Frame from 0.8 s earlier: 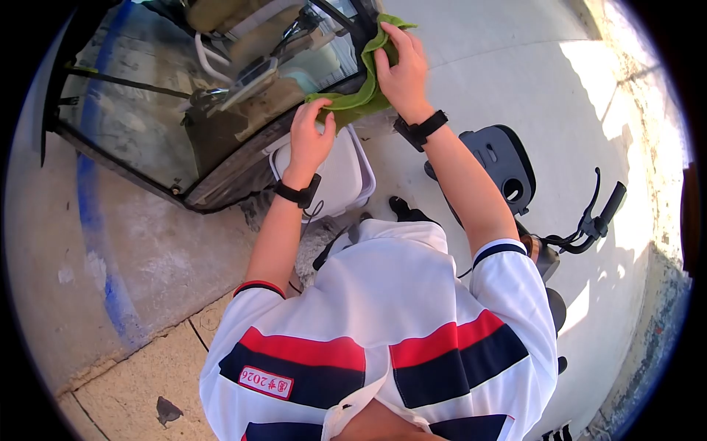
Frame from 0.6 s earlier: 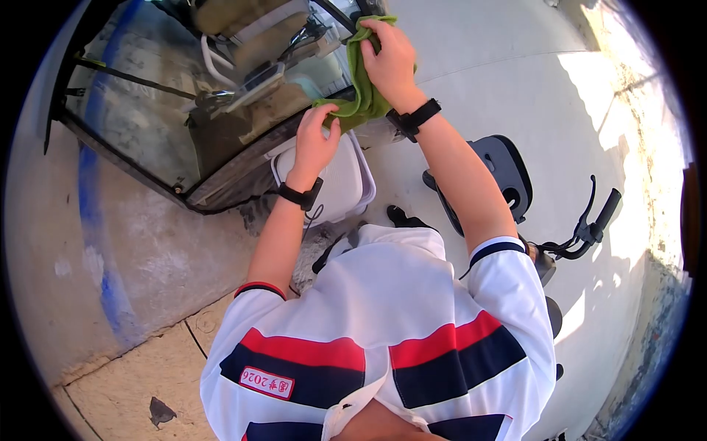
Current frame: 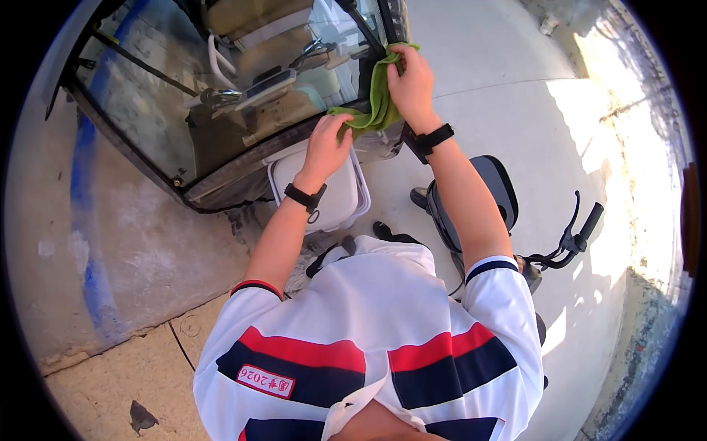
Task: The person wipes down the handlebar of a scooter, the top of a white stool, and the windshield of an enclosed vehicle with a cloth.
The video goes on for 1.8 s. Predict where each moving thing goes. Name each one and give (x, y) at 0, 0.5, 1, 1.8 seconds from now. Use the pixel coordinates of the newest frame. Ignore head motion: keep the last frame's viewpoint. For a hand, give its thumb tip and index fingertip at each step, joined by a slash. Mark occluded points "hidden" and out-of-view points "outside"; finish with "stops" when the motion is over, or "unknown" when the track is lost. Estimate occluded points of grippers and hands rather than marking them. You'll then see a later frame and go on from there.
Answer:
green cloth: (379, 97) (360, 87) (353, 78) (373, 107)
left hand: (348, 130)/(349, 118) (341, 133)/(342, 121) (332, 133)/(331, 119) (329, 132)/(329, 119)
right hand: (392, 65)/(393, 50) (366, 28)/(372, 12) (364, 22)/(369, 9) (411, 75)/(415, 60)

